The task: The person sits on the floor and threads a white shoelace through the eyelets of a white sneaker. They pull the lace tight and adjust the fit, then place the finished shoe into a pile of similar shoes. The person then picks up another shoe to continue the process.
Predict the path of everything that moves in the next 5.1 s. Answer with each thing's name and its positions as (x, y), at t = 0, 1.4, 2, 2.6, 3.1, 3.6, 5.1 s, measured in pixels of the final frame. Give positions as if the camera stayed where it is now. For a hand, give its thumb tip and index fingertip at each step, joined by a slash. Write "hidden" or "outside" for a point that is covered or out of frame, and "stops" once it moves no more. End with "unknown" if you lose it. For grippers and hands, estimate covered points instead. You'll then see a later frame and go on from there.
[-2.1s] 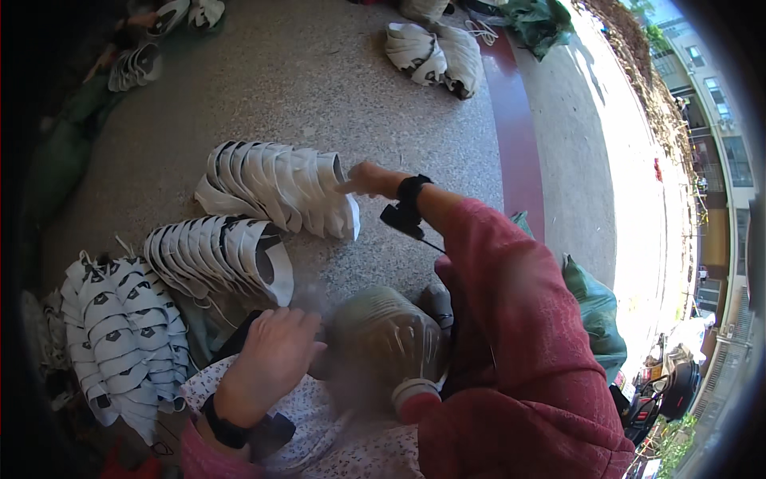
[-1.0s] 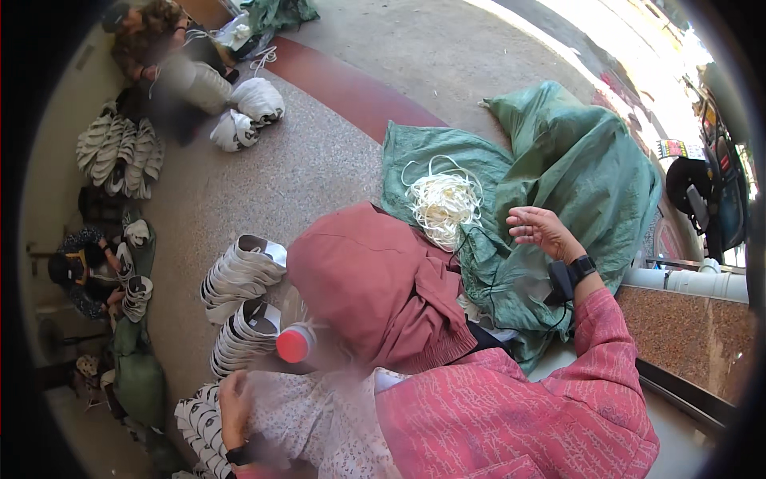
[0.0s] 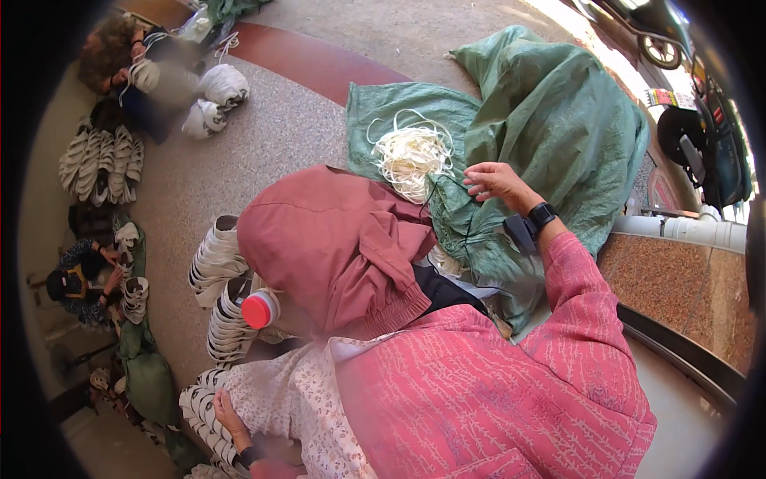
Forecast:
white shoelace: hidden (294, 383) (307, 344) (182, 327) (152, 270) (168, 248) (178, 270)
left hand: (223, 392)/(222, 388) (304, 365)/(310, 363) (326, 356)/(325, 357) (206, 308)/(219, 307) (152, 256)/(165, 253) (174, 313)/(179, 314) (192, 281)/(202, 287)
right hand: (471, 173)/(467, 175) (234, 215)/(224, 190) (216, 227)/(221, 215) (202, 240)/(199, 232) (176, 215)/(175, 214) (196, 181)/(206, 183) (201, 237)/(207, 242)

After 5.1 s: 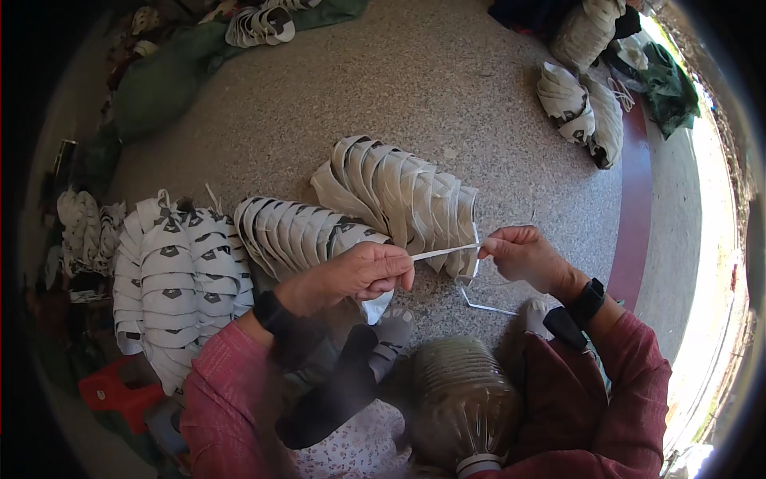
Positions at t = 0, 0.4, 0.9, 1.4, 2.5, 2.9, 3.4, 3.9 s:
white shoelace: (445, 251) (464, 272) (479, 242) (501, 239) (536, 245) (537, 242) (524, 255) (521, 256)
short stack of white shoe uppers: (440, 218) (440, 218) (440, 218) (441, 223) (465, 265) (470, 269) (468, 284) (469, 285)
left hand: (414, 263)/(409, 290) (444, 280)/(435, 301) (457, 247)/(455, 266) (411, 179)/(414, 164) (417, 240)/(419, 236) (432, 251)/(440, 247) (433, 263)/(442, 258) (454, 267)/(461, 261)
right hand: (491, 242)/(482, 256) (501, 278)/(494, 260) (512, 235)/(504, 246) (512, 205)/(509, 203) (509, 247)/(508, 252) (482, 251)/(474, 248) (465, 258)/(451, 258) (469, 258)/(453, 259)

